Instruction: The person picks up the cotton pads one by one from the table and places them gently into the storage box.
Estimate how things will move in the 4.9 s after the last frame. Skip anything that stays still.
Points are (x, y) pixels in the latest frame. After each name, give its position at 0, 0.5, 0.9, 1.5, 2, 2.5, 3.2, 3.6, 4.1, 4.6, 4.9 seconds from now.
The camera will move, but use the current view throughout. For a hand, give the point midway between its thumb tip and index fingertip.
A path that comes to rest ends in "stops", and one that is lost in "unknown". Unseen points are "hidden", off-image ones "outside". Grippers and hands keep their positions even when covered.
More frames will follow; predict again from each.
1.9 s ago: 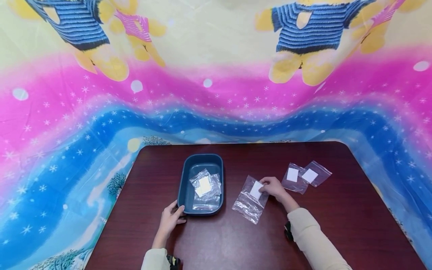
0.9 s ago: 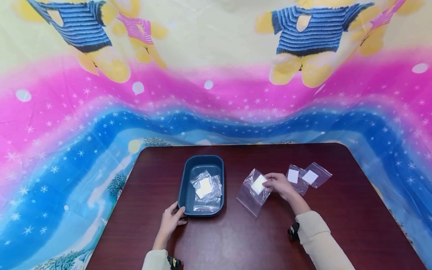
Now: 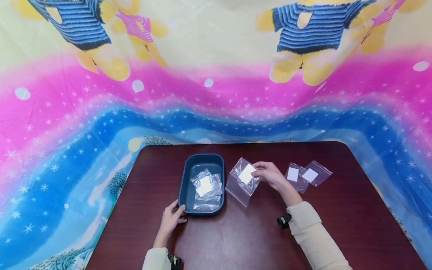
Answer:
large clear zip bag with white cotton pad: (242, 181) (234, 176) (222, 176) (208, 175) (204, 178) (204, 182) (207, 184) stops
right hand: (253, 172) (243, 169) (233, 166) (217, 166) (210, 170) (212, 171) (223, 171) (231, 172) (243, 173) (255, 175) (263, 174)

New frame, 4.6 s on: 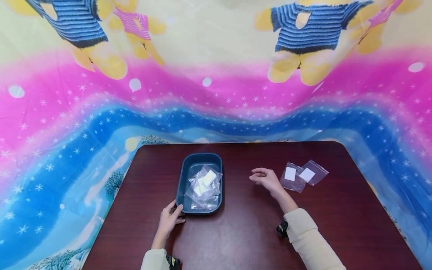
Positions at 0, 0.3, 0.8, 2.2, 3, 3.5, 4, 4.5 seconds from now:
right hand: (253, 175) (261, 174) (280, 171) (324, 172) (322, 174) (322, 178) stops

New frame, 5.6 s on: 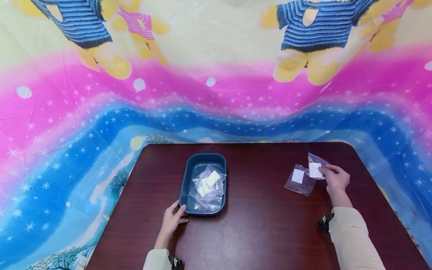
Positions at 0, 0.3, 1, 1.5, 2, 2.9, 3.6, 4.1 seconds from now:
small clear zip bag with white cotton pad: (317, 167) (315, 164) (305, 158) (296, 156) (278, 159) (248, 162) (225, 164) (211, 173)
right hand: (325, 166) (324, 163) (315, 157) (306, 154) (287, 155) (256, 159) (233, 161) (217, 168)

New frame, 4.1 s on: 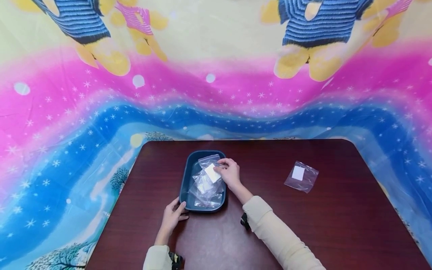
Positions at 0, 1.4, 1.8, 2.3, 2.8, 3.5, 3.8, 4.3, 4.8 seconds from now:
right hand: (217, 165) (230, 168) (240, 166) (255, 164) (274, 163) (300, 162) (308, 163) (310, 167) (307, 169)

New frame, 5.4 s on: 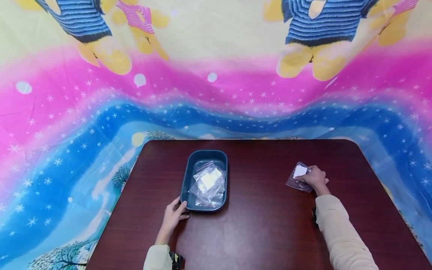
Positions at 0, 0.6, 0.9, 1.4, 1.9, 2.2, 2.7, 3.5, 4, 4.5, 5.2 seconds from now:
small clear zip bag with white cotton pad: (301, 176) (301, 175) (302, 173) (300, 169) (295, 166) (292, 164) (283, 161) (259, 158) (241, 157) (227, 160) (211, 169)
right hand: (306, 175) (310, 174) (311, 173) (309, 166) (304, 163) (300, 160) (291, 157) (266, 154) (248, 153) (233, 157) (217, 166)

